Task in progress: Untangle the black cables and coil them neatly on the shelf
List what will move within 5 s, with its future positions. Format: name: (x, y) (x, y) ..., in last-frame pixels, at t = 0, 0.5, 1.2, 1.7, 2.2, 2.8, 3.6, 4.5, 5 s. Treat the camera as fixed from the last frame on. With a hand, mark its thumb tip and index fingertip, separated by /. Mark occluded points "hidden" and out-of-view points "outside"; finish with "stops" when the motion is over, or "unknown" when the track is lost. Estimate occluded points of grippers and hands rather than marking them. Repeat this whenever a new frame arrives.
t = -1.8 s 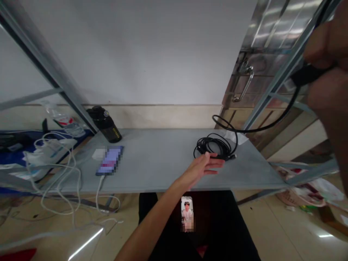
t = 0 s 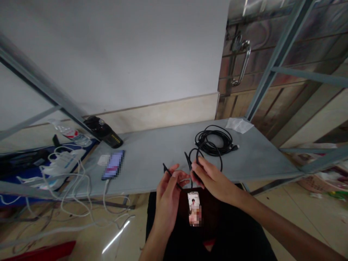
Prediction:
black cable: (197, 161) (183, 167) (180, 167) (168, 163) (173, 163) (165, 156) (159, 152) stops
black cable: (215, 140) (215, 140) (215, 140) (215, 140) (215, 140) (215, 140) (214, 138) (234, 135) (249, 143)
left hand: (177, 173)/(178, 166) (154, 164)/(158, 160) (150, 168)/(153, 167) (157, 164)/(158, 162) (160, 159)/(164, 155) (155, 155)/(152, 153) (169, 161)/(168, 160) (165, 161)/(165, 159) (189, 187)/(185, 173)
right hand: (191, 165)/(197, 174) (217, 155)/(213, 158) (221, 148)/(215, 148) (168, 178)/(163, 173) (165, 194)/(167, 178) (188, 155)/(183, 151) (206, 151)/(210, 146) (232, 137)/(232, 143) (261, 135)/(260, 151)

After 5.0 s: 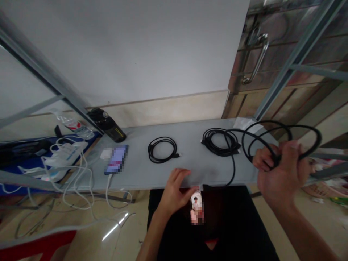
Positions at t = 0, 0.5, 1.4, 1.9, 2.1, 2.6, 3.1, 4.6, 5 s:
black cable: (269, 145) (215, 165) (218, 166) (196, 182) (190, 171) (173, 146) (162, 145) (160, 142) (160, 142)
left hand: (195, 186)/(192, 172) (197, 203)/(201, 199) (155, 180)/(164, 181) (185, 172)/(192, 168) (179, 162)/(187, 161) (166, 142)/(167, 141) (154, 144)/(152, 145) (170, 151)/(167, 150) (164, 148)/(163, 147)
right hand: (288, 136)/(283, 155) (229, 157)/(222, 170) (278, 156)/(265, 160) (192, 203)/(185, 198) (186, 194)/(181, 183) (167, 170)/(170, 165) (165, 162)/(166, 157) (201, 143)/(204, 135) (213, 151)/(214, 148)

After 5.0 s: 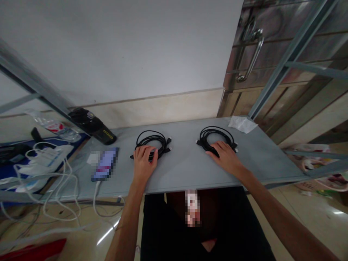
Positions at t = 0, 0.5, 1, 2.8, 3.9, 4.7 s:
black cable: (217, 141) (220, 136) (242, 131) (213, 163) (162, 145) (154, 139)
left hand: (157, 151)/(156, 150) (155, 151)/(155, 149) (157, 152)/(156, 149) (127, 176)/(133, 179) (137, 135)/(157, 141) (146, 141)/(138, 136)
right hand: (208, 152)/(209, 149) (219, 146)/(218, 144) (255, 141)/(249, 143) (309, 150)/(290, 158) (161, 173)/(161, 165) (163, 153)/(159, 153)

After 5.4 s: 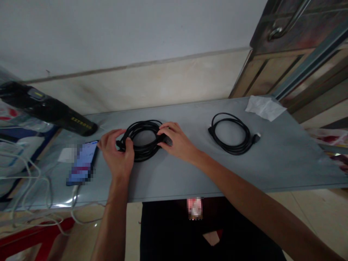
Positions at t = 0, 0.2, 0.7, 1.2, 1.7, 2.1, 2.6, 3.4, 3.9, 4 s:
black cable: (232, 134) (232, 134) (232, 134) (232, 134) (232, 132) (232, 150) (236, 151) (231, 164) (229, 168) (228, 168)
left hand: (131, 139)/(129, 133) (150, 144)/(151, 141) (159, 150)/(153, 146) (157, 145)/(152, 144) (154, 146)/(151, 143) (152, 144)/(149, 139) (219, 176)/(216, 162) (222, 178)/(205, 170) (217, 176)/(205, 158) (214, 174)/(204, 157)
right hand: (158, 143)/(157, 138) (160, 143)/(158, 138) (164, 142)/(158, 139) (165, 137)/(161, 136) (210, 146)/(216, 136) (217, 164)/(220, 165) (222, 167)/(222, 168) (224, 187)/(216, 181) (228, 193)/(218, 191) (227, 192)/(216, 189)

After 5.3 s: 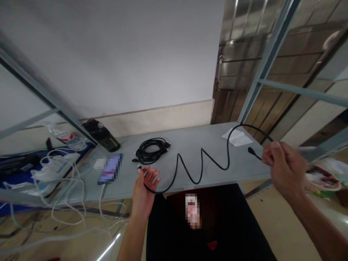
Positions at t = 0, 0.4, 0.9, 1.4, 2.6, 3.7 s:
black cable: (202, 164) (186, 166) (175, 154) (151, 150) (191, 146) (191, 146)
left hand: (141, 167)/(148, 168) (172, 158)/(179, 158) (166, 149)/(169, 147) (143, 147)/(142, 148) (175, 134)/(176, 138) (149, 134)/(148, 143)

